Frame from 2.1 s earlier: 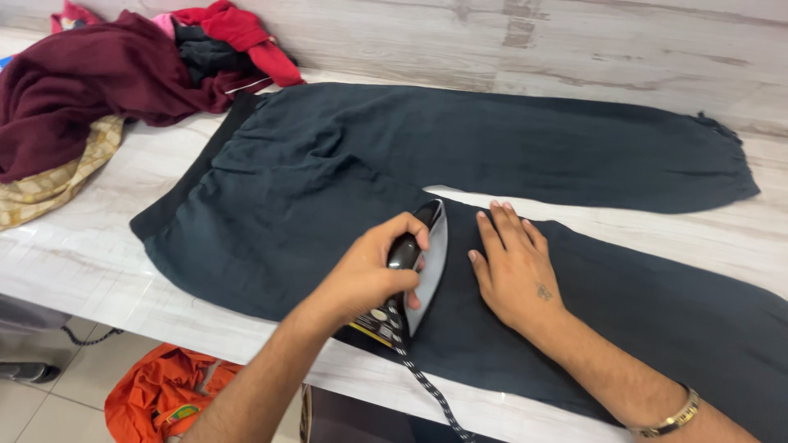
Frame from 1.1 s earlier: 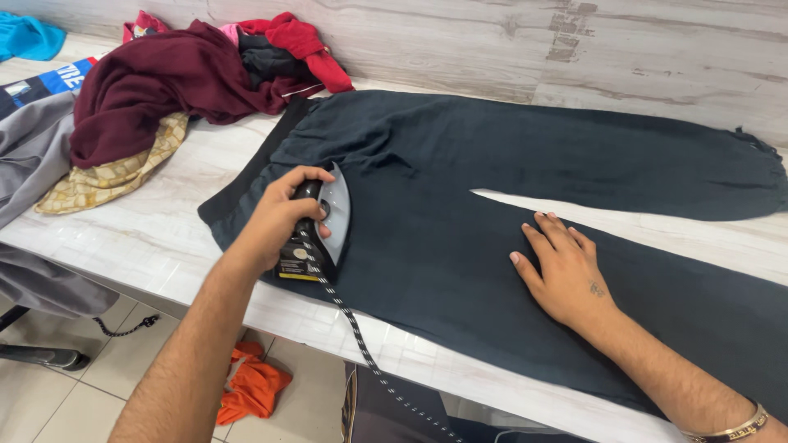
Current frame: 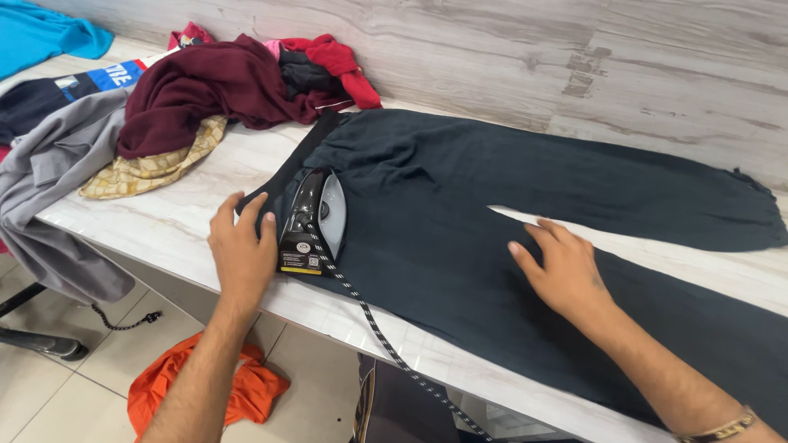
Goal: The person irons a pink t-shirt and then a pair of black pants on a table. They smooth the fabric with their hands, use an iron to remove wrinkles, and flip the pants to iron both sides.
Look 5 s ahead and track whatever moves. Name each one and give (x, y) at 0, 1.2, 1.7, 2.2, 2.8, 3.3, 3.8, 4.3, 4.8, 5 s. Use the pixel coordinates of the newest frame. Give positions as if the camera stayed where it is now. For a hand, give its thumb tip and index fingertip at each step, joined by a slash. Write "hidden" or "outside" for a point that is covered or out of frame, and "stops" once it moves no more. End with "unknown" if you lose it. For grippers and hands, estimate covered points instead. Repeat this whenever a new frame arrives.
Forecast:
black and grey iron: (314, 223) (312, 230) (346, 241) (379, 243) (452, 262) (676, 323) (556, 297) (693, 356) outside (747, 315)
left hand: (266, 216)/(262, 194) (235, 220)/(237, 210) (244, 214)/(235, 209) (237, 215)/(229, 202) (395, 229)/(392, 203) (408, 236)/(400, 195) (445, 222)/(448, 192) (463, 233)/(461, 197) (474, 236)/(466, 194) (474, 220)/(464, 184)
right hand: (513, 247)/(530, 223) (310, 234)/(313, 182) (378, 242)/(339, 205) (403, 251)/(401, 198) (465, 268)/(469, 227) (699, 329)/(736, 292) (553, 323)/(582, 287) (717, 380)/(755, 343) outside (785, 322)/outside

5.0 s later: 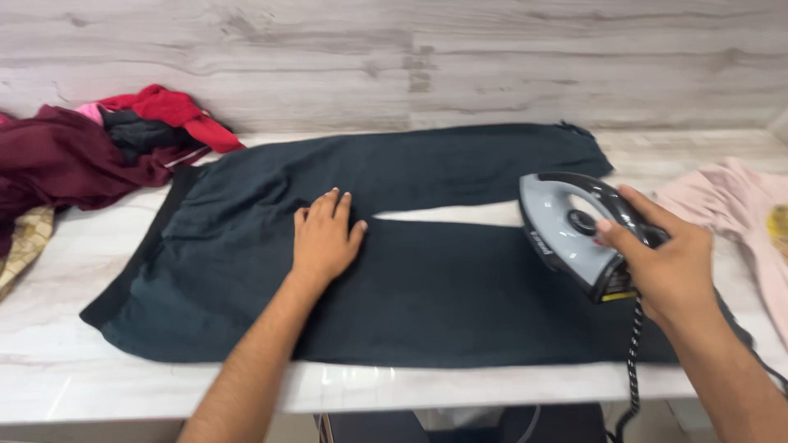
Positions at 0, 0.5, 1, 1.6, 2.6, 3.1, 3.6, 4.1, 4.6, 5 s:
black and grey iron: (581, 231) (367, 183) (360, 191) (286, 175) (198, 223) (342, 191) (365, 191) (243, 221) (296, 210) (405, 177)
black pants: (359, 219) (355, 246) (335, 265) (351, 260) (369, 256) (369, 256) (365, 252) (368, 245) (378, 246) (377, 242)
left hand: (362, 226)/(343, 196) (370, 260)/(333, 226) (219, 216)/(203, 191) (173, 237)/(160, 220) (176, 243)/(157, 223) (193, 237)/(151, 219) (257, 270)/(258, 255) (242, 278)/(260, 265) (240, 282)/(258, 269) (231, 278)/(250, 264)
right hand: (601, 229)/(618, 192) (381, 178)/(387, 145) (368, 187)/(375, 159) (294, 173)/(297, 139) (198, 224)/(193, 187) (342, 185)/(347, 151) (362, 184)/(373, 154) (242, 217)/(242, 180) (299, 205)/(298, 170) (404, 170)/(416, 140)

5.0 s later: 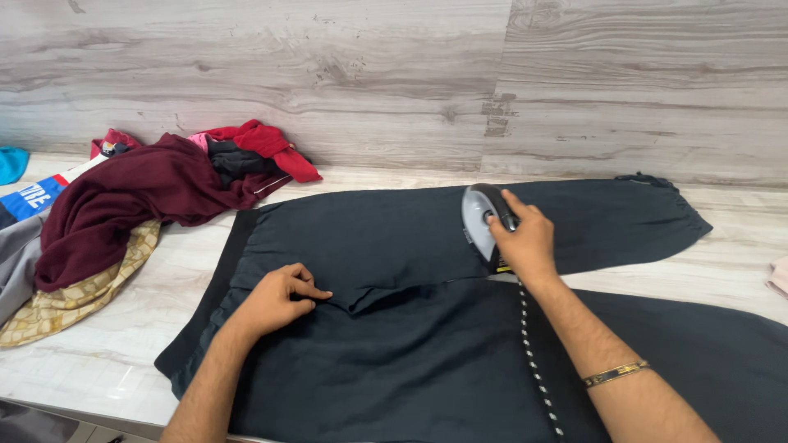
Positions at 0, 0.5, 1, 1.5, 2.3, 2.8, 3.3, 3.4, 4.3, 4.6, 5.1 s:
black and grey iron: (488, 225) (398, 248) (529, 223) (515, 234) (619, 217) (493, 251) (547, 232) (527, 238) (552, 231) (593, 232) (556, 230)
black pants: (449, 285) (468, 295) stops
left hand: (310, 305)/(328, 293) (370, 251)/(355, 230) (376, 259)/(354, 232) (375, 260)/(354, 233) (374, 263)/(351, 234) (432, 265)/(410, 236) (446, 269)/(416, 236) (445, 268)/(416, 236) (442, 271)/(415, 238) (439, 271)/(411, 237) (470, 254)/(449, 221)
right hand: (488, 218)/(503, 189) (401, 248)/(403, 215) (535, 219)/(548, 189) (514, 233)/(537, 206) (626, 206)/(647, 187) (505, 255)/(513, 226) (557, 226)/(572, 202) (534, 243)/(545, 215) (559, 232)/(571, 205) (605, 229)/(623, 205) (564, 234)/(578, 206)

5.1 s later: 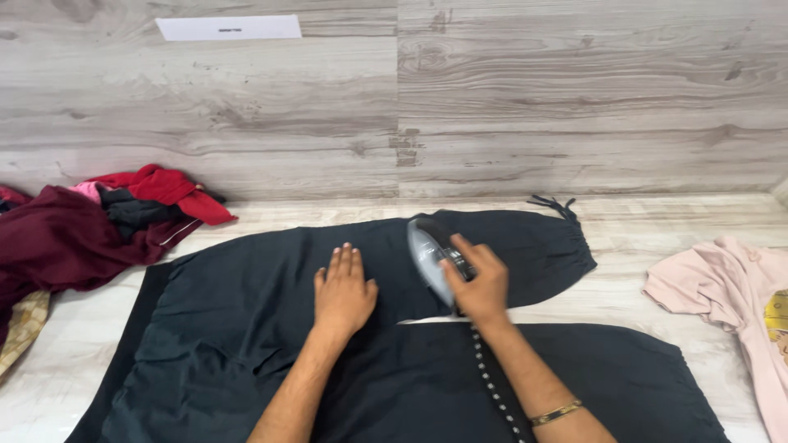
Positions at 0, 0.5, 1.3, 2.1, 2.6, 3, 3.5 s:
black and grey iron: (437, 260) (541, 245) (552, 244) (557, 247) (562, 244) (564, 244) (578, 243)
left hand: (373, 282)/(353, 250) (389, 278)/(360, 250) (389, 278)/(360, 250) (475, 280)/(454, 247) stops
right hand: (445, 263)/(454, 236) (547, 242)/(569, 220) (557, 240)/(578, 220) (565, 243)/(584, 221) (570, 242)/(589, 219) (572, 241)/(591, 218) (584, 239)/(606, 218)

